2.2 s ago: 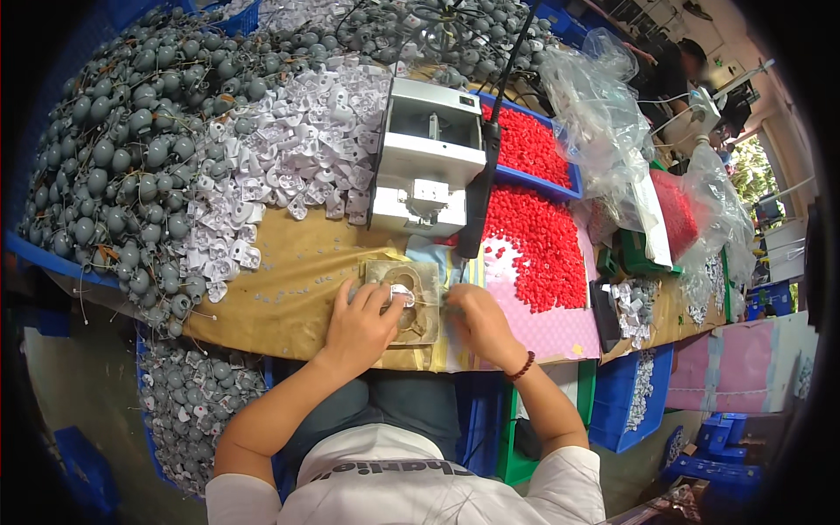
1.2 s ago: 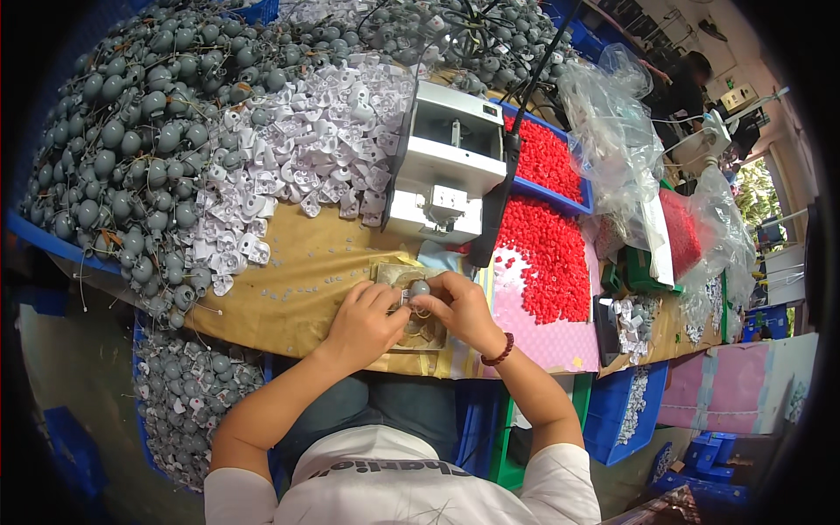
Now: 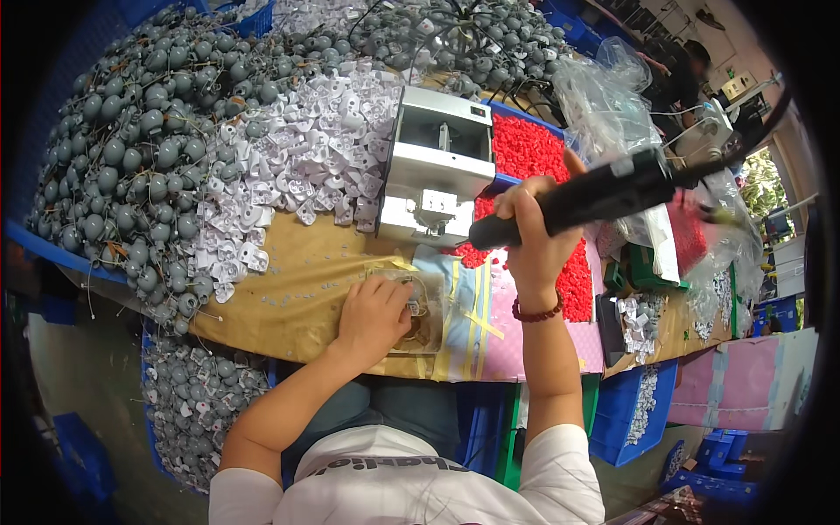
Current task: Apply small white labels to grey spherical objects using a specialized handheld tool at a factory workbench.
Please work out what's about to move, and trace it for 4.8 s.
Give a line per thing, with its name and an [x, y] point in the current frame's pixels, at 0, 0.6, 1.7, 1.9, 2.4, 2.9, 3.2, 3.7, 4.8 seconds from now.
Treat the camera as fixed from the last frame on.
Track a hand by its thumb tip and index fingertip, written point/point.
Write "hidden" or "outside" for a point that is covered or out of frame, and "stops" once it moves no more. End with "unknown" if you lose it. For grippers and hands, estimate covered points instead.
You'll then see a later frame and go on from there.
black electric screwdriver: [577, 199] [485, 191] [515, 277] [508, 264] [501, 197] stops
grey ball with wire: [416, 293] [416, 291] hidden hidden hidden [429, 278] [379, 307] hidden hidden
left hand: [404, 314]/[409, 289] [406, 313]/[406, 292] [416, 312]/[414, 294] [417, 308]/[415, 289] [420, 312]/[420, 289] [423, 300]/[418, 285] [374, 324]/[367, 302] [166, 456]/[162, 457] [282, 276]/[284, 264]
right hand: [510, 197]/[563, 152] [424, 217]/[452, 175] [449, 293]/[458, 266] [444, 276]/[471, 229] [482, 270]/[486, 250] [446, 255]/[441, 260] [405, 250]/[396, 257] [490, 246]/[483, 251] [519, 254]/[520, 248]

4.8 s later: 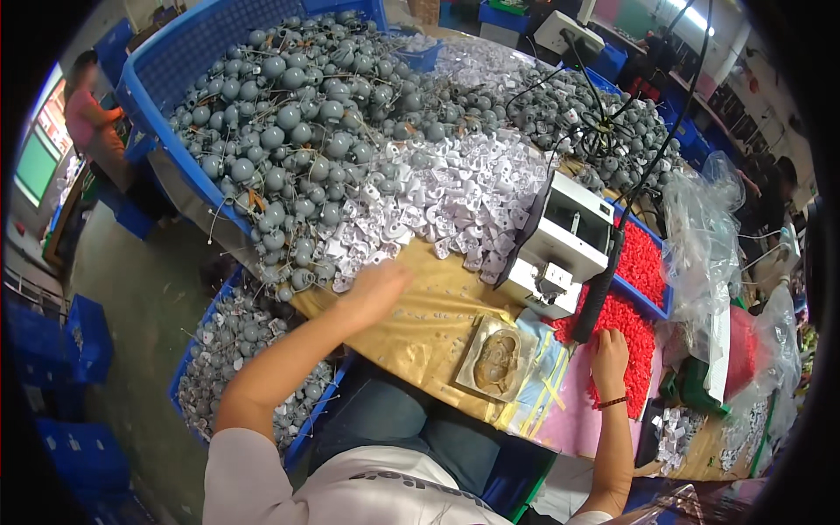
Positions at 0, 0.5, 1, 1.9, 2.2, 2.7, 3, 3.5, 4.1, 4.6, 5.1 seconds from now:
grey ball with wire: hidden hidden hidden [477, 362] [465, 407] [467, 380] [468, 380] [534, 379] [535, 347] [508, 345] [511, 343]
white plastic cover: hidden [511, 341] [498, 356] [511, 351] [511, 351] [502, 347] [501, 350] [503, 353] [504, 352] [499, 346] [508, 356]
left hand: [399, 292]/[405, 283] [499, 369]/[514, 358] [429, 155]/[435, 148] [526, 331]/[553, 292] [503, 366]/[515, 368] [472, 390]/[485, 370] [468, 386]/[485, 369] [476, 373]/[501, 354] [477, 371]/[499, 355] [481, 368]/[495, 353] [495, 359]/[507, 342]
right hand: [598, 343]/[600, 338] [564, 356]/[566, 347] [502, 371]/[504, 363] [527, 360]/[542, 325] [502, 391]/[494, 374] [497, 373]/[498, 351] [499, 382]/[500, 361] [537, 389]/[544, 368] [529, 357]/[529, 335] [497, 356]/[518, 342] [588, 291]/[612, 275]

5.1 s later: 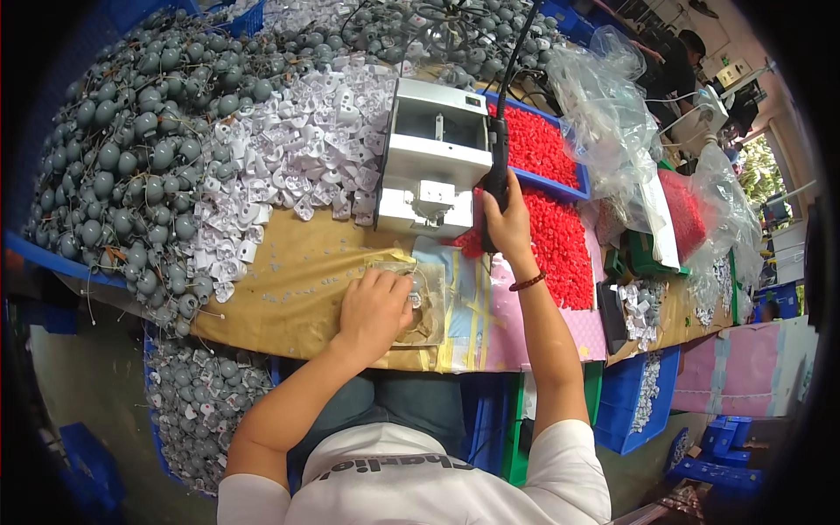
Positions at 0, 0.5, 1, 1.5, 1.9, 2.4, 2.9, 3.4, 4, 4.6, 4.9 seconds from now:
black electric screwdriver: [496, 184] [544, 145] [487, 182] [491, 242] [485, 268] [519, 209] [493, 204] stops
grey ball with wire: [413, 282] [416, 284] [416, 282] [415, 283] [414, 283] [413, 283] [415, 288] [378, 304] hidden hidden hidden
white plastic cover: [413, 299] [414, 299] [414, 299] [412, 300] [411, 300] [410, 301] [392, 312] [374, 324] hidden hidden hidden
left hand: [404, 305]/[408, 283] [405, 307]/[408, 283] [406, 307]/[406, 284] [404, 305]/[406, 284] [403, 305]/[404, 288] [405, 305]/[402, 280] [405, 309]/[407, 285] [370, 327]/[359, 301] [175, 460]/[178, 463] [225, 285]/[228, 264] [349, 209]/[353, 186]
right hand: [482, 195]/[506, 169] [473, 150]/[509, 111] [423, 216]/[442, 177] [420, 268]/[445, 215] [412, 287]/[433, 240] [490, 208]/[503, 188] [419, 266]/[418, 261] [438, 264]/[428, 255] [521, 241]/[512, 236] [528, 254]/[526, 243] [521, 257]/[519, 252]

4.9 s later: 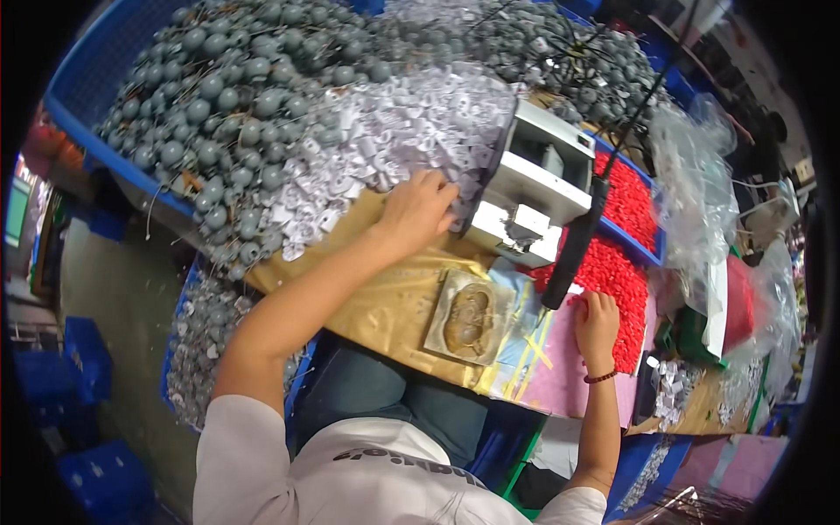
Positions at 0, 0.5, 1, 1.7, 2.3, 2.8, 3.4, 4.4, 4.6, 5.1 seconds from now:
grey ball with wire: hidden hidden hidden hidden hidden [401, 163] [454, 296] [444, 326] [469, 328] [526, 330]
white plastic cover: hidden hidden [403, 241] [472, 312] [473, 316] [475, 312] hidden [469, 308] stops
left hand: [441, 210]/[452, 189] [401, 215]/[407, 210] [404, 257]/[401, 237] [422, 180]/[424, 162] [405, 38]/[393, 43] [404, 154]/[396, 157] [449, 324]/[457, 257] [449, 335]/[457, 309] [448, 334]/[469, 312] [452, 332]/[466, 314]
right hand: [584, 306]/[585, 300] [587, 304]/[588, 293] [560, 315]/[564, 308] [470, 333]/[474, 318] [480, 333]/[487, 315] [482, 318]/[483, 305] [460, 318]/[449, 293] [476, 343]/[474, 327] [483, 339]/[477, 323] [521, 335]/[524, 318]

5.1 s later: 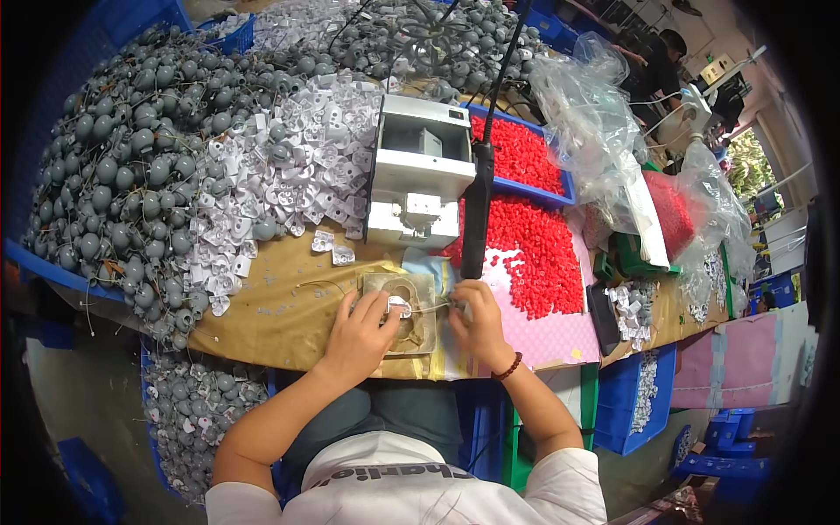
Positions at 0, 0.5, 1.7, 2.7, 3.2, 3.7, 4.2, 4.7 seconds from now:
black electric screwdriver: [478, 210] [478, 210] [556, 181] [467, 249] [477, 286] [504, 214] [473, 200] [473, 200]
grey ball with wire: [458, 306] [408, 300] [404, 293] hidden hidden [409, 299] [409, 292] [154, 405]
white plastic cover: [399, 307] [391, 309] [403, 308] hidden hidden hidden hidden [160, 409]
left hand: [388, 331]/[394, 310] [383, 332]/[392, 315] [395, 315]/[398, 295] [393, 316]/[395, 294] [395, 314]/[397, 292] [400, 319]/[399, 295] [402, 316]/[402, 294] [157, 417]/[149, 407]
right hand: [456, 312]/[451, 295] [408, 312]/[407, 289] [481, 187]/[524, 143] [403, 279]/[413, 245] [400, 300]/[408, 285] [488, 240]/[502, 221] [419, 261]/[417, 263] [486, 241]/[478, 242]

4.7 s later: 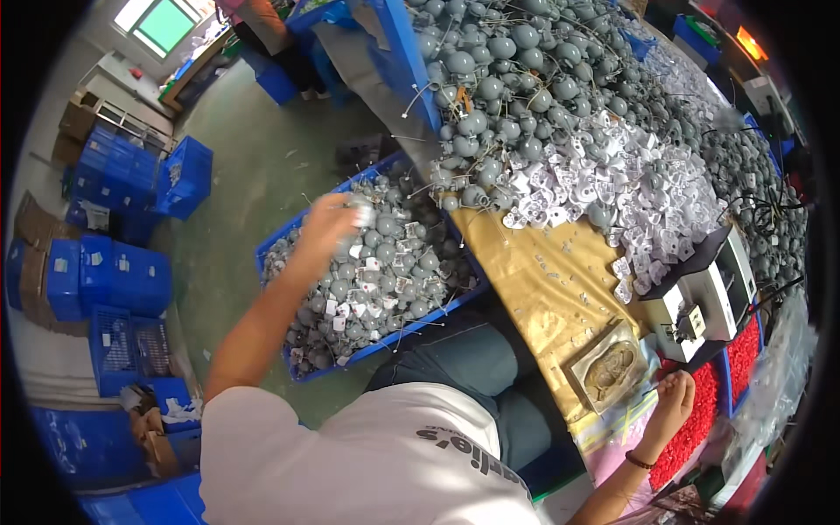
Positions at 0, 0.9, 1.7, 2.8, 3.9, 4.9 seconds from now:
grey ball with wire: hidden hidden hidden hidden [640, 271] [610, 329]
white plastic cover: [621, 268] [621, 268] [597, 268] [613, 360] hidden [632, 365]
left hand: [355, 221]/[351, 206] [505, 234]/[516, 226] [585, 277]/[596, 272] [638, 157]/[650, 159] [645, 264]/[650, 261] [608, 357]/[627, 330]
right hand: [682, 382]/[679, 377] [669, 407]/[672, 405] [670, 412]/[673, 409] [600, 378]/[610, 368] [645, 313]/[680, 285] [631, 396]/[624, 384]

